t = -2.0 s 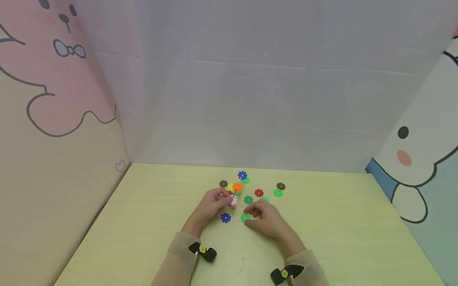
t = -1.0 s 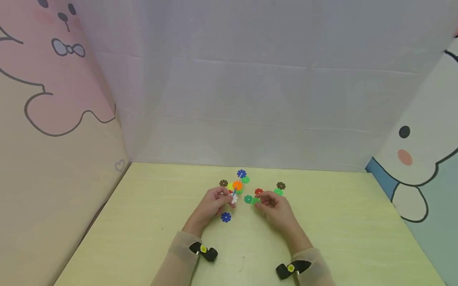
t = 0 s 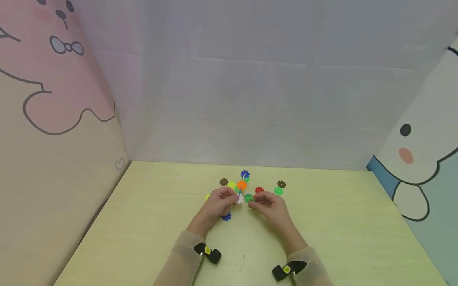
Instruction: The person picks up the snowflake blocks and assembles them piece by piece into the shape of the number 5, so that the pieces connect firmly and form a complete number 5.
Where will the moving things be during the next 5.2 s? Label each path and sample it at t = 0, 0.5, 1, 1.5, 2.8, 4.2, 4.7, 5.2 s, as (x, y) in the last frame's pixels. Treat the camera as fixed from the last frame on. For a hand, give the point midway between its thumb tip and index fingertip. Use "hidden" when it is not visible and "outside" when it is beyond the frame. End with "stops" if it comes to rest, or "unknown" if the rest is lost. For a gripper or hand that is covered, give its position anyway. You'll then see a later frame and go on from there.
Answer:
right hand: (250, 202) (248, 201) (247, 205) (247, 206) (247, 206) (265, 199) stops

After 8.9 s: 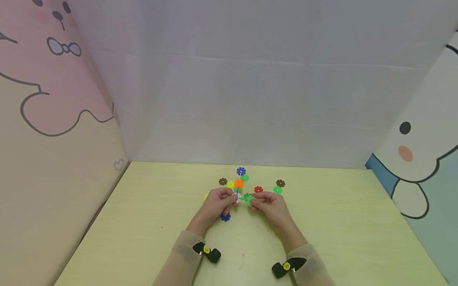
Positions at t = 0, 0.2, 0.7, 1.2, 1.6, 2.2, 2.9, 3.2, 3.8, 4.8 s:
light green snowflake block: (278, 190) (278, 190) (278, 190) (278, 190) (278, 190) (278, 190) (274, 196) (273, 196) (273, 198) (267, 196)
right hand: (250, 200) (250, 200) (249, 200) (250, 198) (262, 194) (275, 191) (274, 196) (273, 197) (273, 200) (265, 197)

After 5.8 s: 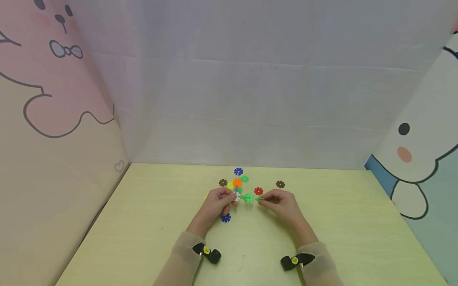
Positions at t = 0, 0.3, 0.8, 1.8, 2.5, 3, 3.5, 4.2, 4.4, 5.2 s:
right hand: (259, 202) (257, 201) (255, 202) (255, 203) (255, 203) (255, 203) (255, 202) (270, 192) (276, 185) (279, 183)

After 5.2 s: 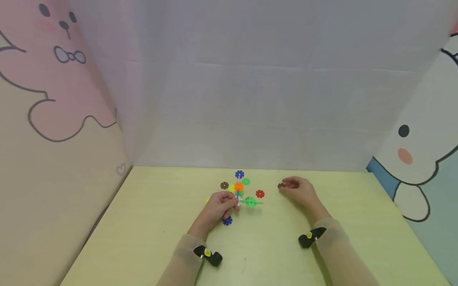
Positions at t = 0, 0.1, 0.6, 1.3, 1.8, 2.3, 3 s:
brown snowflake block: (282, 186) (282, 186) (282, 186) (281, 190) (273, 197) (271, 201) hidden
right hand: (280, 185) (280, 186) (280, 187) (280, 190) (273, 196) (270, 201) unknown

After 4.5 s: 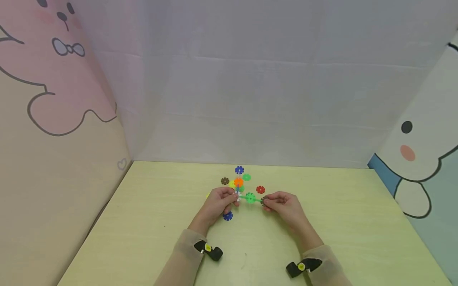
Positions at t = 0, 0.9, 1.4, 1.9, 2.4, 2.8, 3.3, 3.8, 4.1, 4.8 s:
multicolored snowflake block assembly: (238, 182) (241, 182) (249, 184) (253, 178) (253, 177) (247, 173) stops
light green snowflake block: (243, 196) (241, 197) (240, 196) (242, 184) (242, 183) (236, 179) stops
light green snowflake block: (250, 198) (247, 201) (243, 203) (243, 192) (243, 190) (237, 186) stops
light green snowflake block: (258, 200) (253, 205) (247, 210) (245, 200) (244, 198) (239, 192) stops
brown snowflake block: (264, 202) (258, 208) (250, 215) (246, 206) (246, 204) (240, 199) stops
right hand: (264, 201) (258, 207) (251, 214) (249, 205) (247, 205) (257, 197) (265, 185) (261, 187) (261, 188) (261, 193)

